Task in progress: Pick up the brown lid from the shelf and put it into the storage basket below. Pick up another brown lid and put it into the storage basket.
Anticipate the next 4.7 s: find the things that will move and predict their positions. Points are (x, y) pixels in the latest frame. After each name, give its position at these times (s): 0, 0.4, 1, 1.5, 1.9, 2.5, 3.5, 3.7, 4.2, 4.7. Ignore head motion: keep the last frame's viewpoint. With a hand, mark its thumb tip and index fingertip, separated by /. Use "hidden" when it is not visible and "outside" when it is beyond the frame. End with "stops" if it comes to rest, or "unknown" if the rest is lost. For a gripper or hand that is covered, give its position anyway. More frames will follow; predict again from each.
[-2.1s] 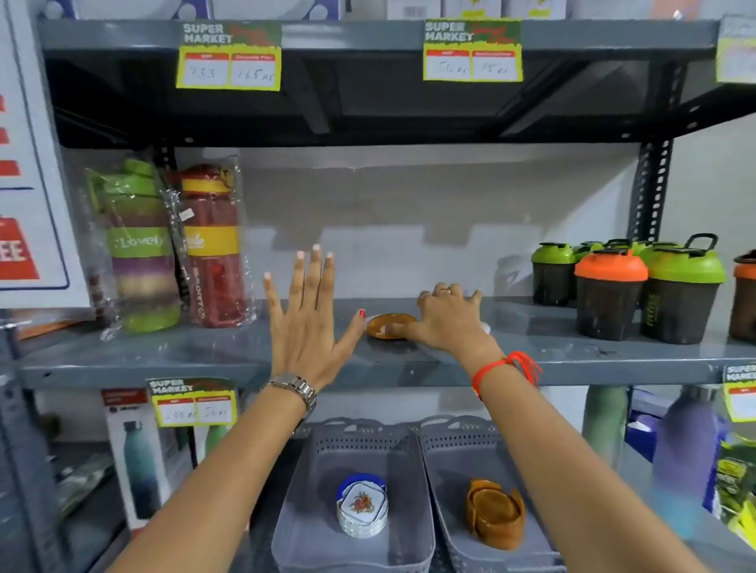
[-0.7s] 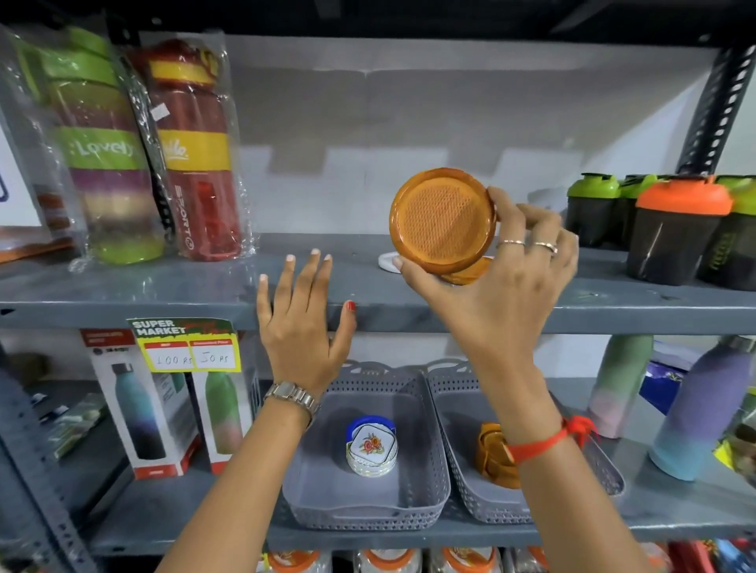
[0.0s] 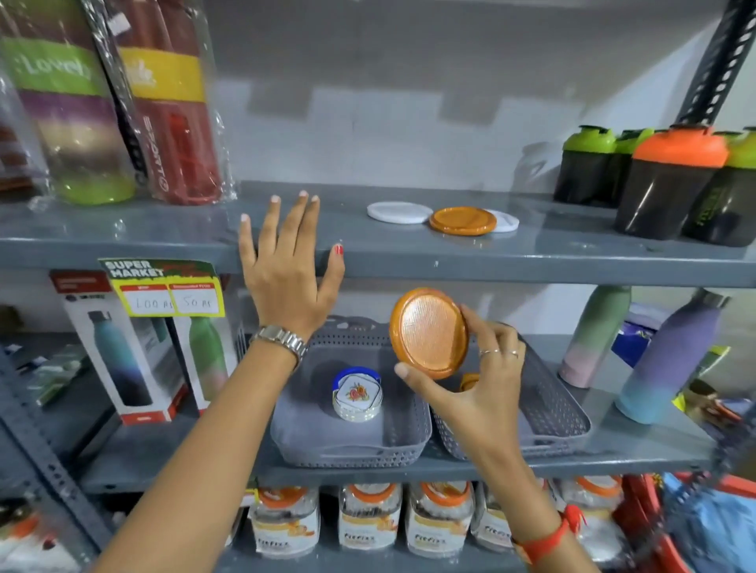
round brown lid: (429, 333) (481, 391) (475, 392) (496, 391) (496, 391) (496, 391) hidden hidden hidden hidden
round brown lid: (462, 221) (462, 221) (462, 221) (462, 221) (459, 214) (484, 105) (475, 360) (485, 380) (478, 389) (486, 388)
right hand: (400, 371)/(453, 307) (463, 388)/(508, 384) (458, 390)/(503, 382) (470, 232)/(492, 225) (433, 217)/(487, 205) (433, 122)/(530, 84) (454, 365)/(501, 361) (467, 380)/(511, 383) (475, 380)/(506, 380) (492, 234)/(507, 223)

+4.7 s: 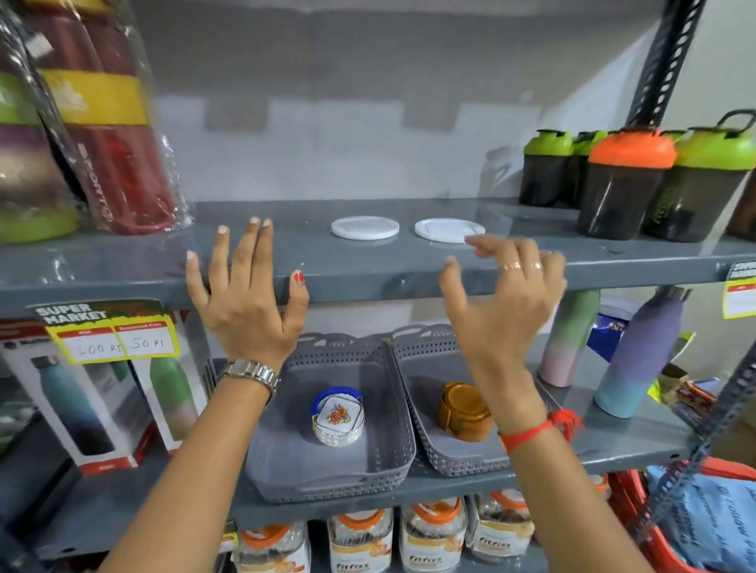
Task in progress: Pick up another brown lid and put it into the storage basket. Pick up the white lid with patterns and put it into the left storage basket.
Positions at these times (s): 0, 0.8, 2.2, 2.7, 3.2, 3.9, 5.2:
white floral lid: (365, 228) (361, 226) (502, 101) (462, 176) (360, 400) (340, 420) (336, 417)
right hand: (455, 250)/(470, 238) (346, 230)/(384, 216) (584, 127)/(409, 133) (523, 188)/(346, 208) (377, 386)/(339, 413) (353, 420)/(329, 422) (428, 238)/(473, 226)

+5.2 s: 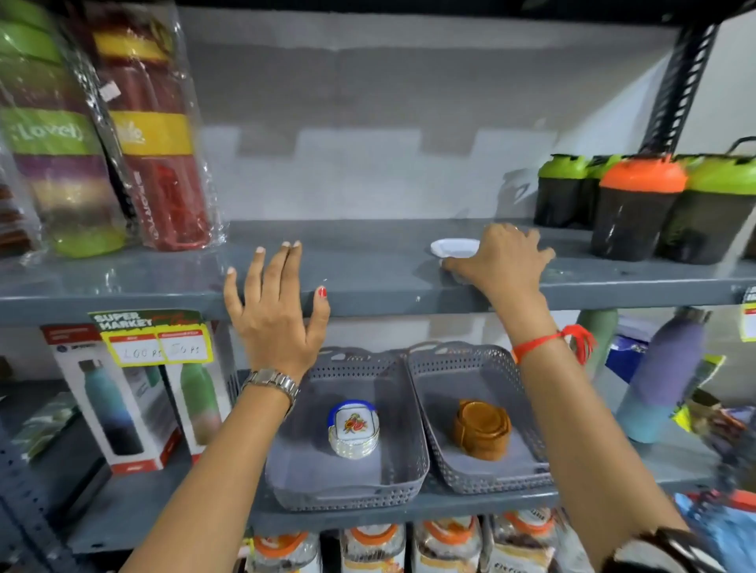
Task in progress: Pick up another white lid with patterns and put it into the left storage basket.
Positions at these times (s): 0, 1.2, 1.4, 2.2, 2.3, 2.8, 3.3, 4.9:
white floral lid: (458, 248) (451, 130) (448, 121) (448, 157) (432, 199) (371, 394) (359, 426) (355, 424)
right hand: (443, 258)/(486, 246) (398, 176)/(533, 102) (390, 171)/(528, 96) (518, 162)/(403, 167) (495, 200)/(394, 207) (396, 384)/(365, 404) (371, 426)/(364, 432) (370, 446)/(379, 456)

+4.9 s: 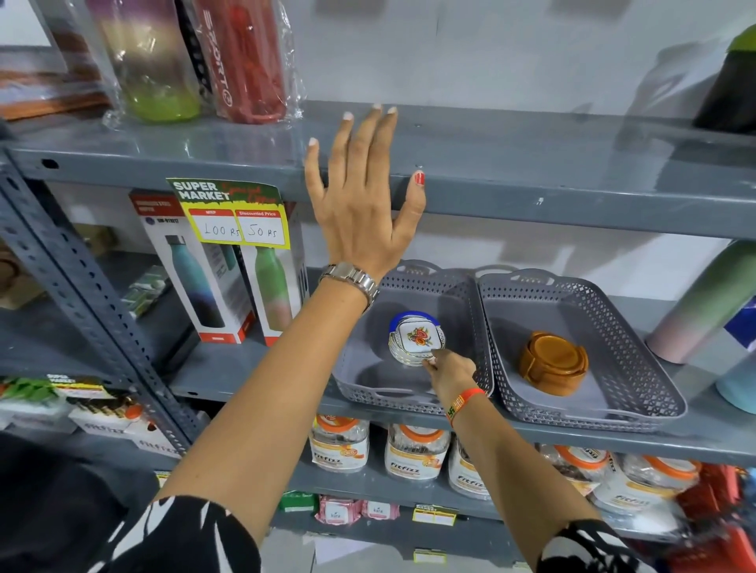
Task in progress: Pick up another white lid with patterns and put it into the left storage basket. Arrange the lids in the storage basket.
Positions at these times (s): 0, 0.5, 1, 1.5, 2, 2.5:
left hand: (412, 167)/(382, 116) (366, 292)/(365, 298) (372, 296)/(401, 319) (376, 294)/(408, 323) (485, 289)/(478, 292) (540, 311)/(540, 351)
right hand: (432, 360)/(441, 370) (420, 362)/(447, 329) (416, 363)/(427, 327) (398, 359)/(423, 336) (555, 327)/(573, 343) (583, 333)/(576, 352)

